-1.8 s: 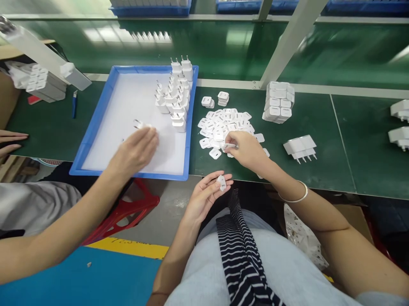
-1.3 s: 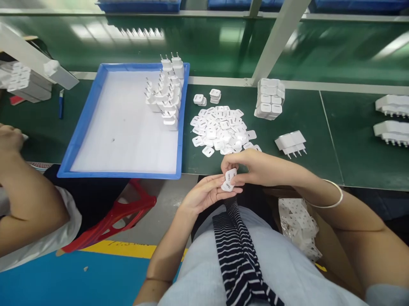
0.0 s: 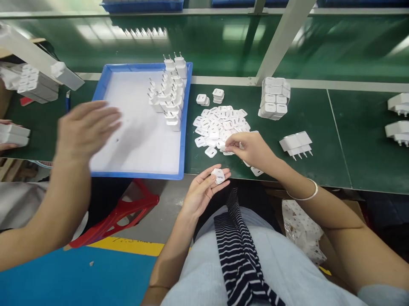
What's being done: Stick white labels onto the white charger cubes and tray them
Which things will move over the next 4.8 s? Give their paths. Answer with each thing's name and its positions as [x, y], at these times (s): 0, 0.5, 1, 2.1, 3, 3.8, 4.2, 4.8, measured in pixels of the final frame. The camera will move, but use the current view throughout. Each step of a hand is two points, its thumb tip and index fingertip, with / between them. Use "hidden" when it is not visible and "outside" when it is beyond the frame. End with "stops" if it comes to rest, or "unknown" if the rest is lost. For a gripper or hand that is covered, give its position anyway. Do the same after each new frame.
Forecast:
stack of white labels: [219, 176] [220, 176] [220, 177] [225, 177] [219, 177] [220, 179] [220, 185] [215, 177]
left hand: [217, 174]/[220, 166] [219, 174]/[222, 166] [220, 176]/[223, 167] [227, 178]/[229, 169] [218, 174]/[223, 168] [217, 174]/[223, 171] [218, 183]/[224, 177] [213, 175]/[219, 167]
right hand: [228, 147]/[227, 150] [225, 134]/[221, 136] [231, 139]/[226, 135] [227, 179]/[218, 173] [228, 142]/[225, 135] [227, 169]/[212, 166] [216, 136]/[212, 129] [221, 147]/[222, 144]

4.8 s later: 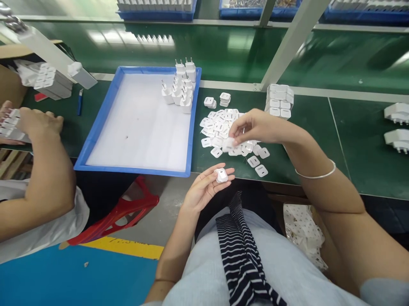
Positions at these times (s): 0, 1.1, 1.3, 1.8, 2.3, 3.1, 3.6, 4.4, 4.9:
stack of white labels: [221, 175] [236, 180] [237, 181] [235, 176] [228, 179] [239, 88] [234, 94] stops
left hand: [219, 172]/[224, 166] [234, 177]/[240, 171] [236, 177]/[241, 173] [237, 179]/[236, 165] [230, 181]/[229, 172] [231, 189]/[226, 171] [229, 191]/[225, 172] [227, 190]/[224, 173] [225, 170]/[226, 162]
right hand: [229, 146]/[230, 143] [237, 181]/[227, 175] [239, 183]/[229, 175] [234, 183]/[230, 174] [224, 186]/[222, 177] [236, 97]/[244, 87] [233, 101]/[240, 93] [227, 122]/[228, 114] [229, 126]/[233, 122]

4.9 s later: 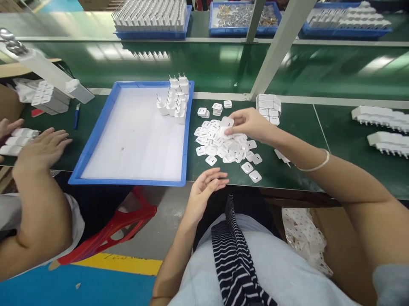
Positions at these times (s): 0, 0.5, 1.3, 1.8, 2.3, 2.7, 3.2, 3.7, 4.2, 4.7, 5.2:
stack of white labels: [227, 124] [236, 170] [231, 174] [225, 174] [225, 175] [225, 175] [231, 172] [234, 177] [239, 204] [238, 187] [235, 188]
left hand: [220, 178]/[221, 170] [235, 172]/[234, 174] [231, 176]/[230, 175] [226, 176]/[224, 174] [226, 176]/[225, 175] [227, 177]/[225, 175] [231, 173]/[230, 171] [234, 179]/[232, 180] [239, 211]/[240, 200] [241, 193]/[240, 183] [239, 193]/[237, 183]
right hand: [222, 135]/[226, 131] [248, 166]/[233, 167] [241, 128]/[242, 130] [234, 135]/[236, 130] [234, 129]/[235, 126] [241, 135]/[243, 128] [237, 168]/[231, 165] [235, 178]/[230, 178] [242, 205]/[234, 200] [247, 171]/[246, 167] [243, 170]/[242, 166]

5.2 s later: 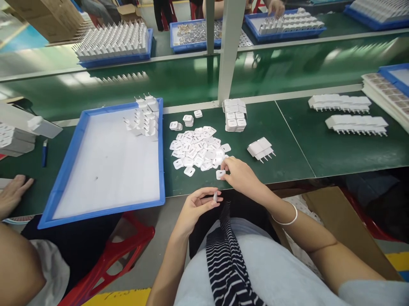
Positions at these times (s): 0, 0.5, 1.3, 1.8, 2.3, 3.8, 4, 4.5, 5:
stack of white labels: [215, 197] [216, 196] [215, 181] [217, 182] [221, 191] [217, 187] [218, 193] [215, 190] [210, 148]
white square label: [234, 178] [234, 177] [234, 175] [223, 183] hidden hidden hidden hidden hidden
left hand: [219, 202]/[218, 191] [219, 202]/[218, 191] [221, 188]/[215, 178] [219, 187]/[214, 176] [220, 191]/[223, 184] [214, 185]/[219, 182] [216, 190]/[220, 186] [214, 188]/[219, 183] [205, 188]/[210, 177]
right hand: [224, 176]/[222, 173] [240, 177]/[233, 177] [234, 178]/[239, 175] [223, 184]/[225, 183] [223, 190]/[220, 185] [219, 188]/[217, 185] [222, 193]/[220, 191] [218, 191]/[208, 187] [210, 157]/[207, 151]

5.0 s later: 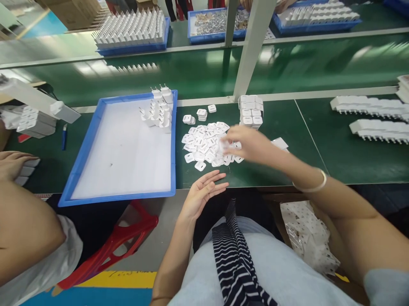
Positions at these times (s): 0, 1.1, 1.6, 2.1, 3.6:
stack of white labels: [224, 144] [211, 108] stops
pair of white charger cubes: [280, 144] [280, 144] [280, 144] [272, 146] [211, 197]
left hand: [216, 183]/[220, 173] [219, 185]/[218, 170] [218, 185]/[217, 170] [219, 181]/[218, 171] [224, 196]/[218, 182]
right hand: [222, 152]/[219, 146] [211, 115]/[210, 106] [213, 108]/[214, 98] [262, 152]/[281, 139] [234, 157]/[232, 152]

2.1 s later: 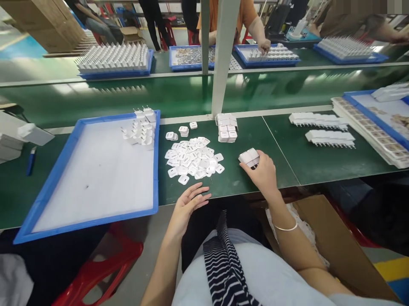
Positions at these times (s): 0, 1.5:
pair of white charger cubes: [249, 157] [194, 210]
left hand: [203, 194]/[203, 184] [208, 209]/[201, 194]
right hand: [242, 163]/[257, 150] [217, 169]/[215, 165]

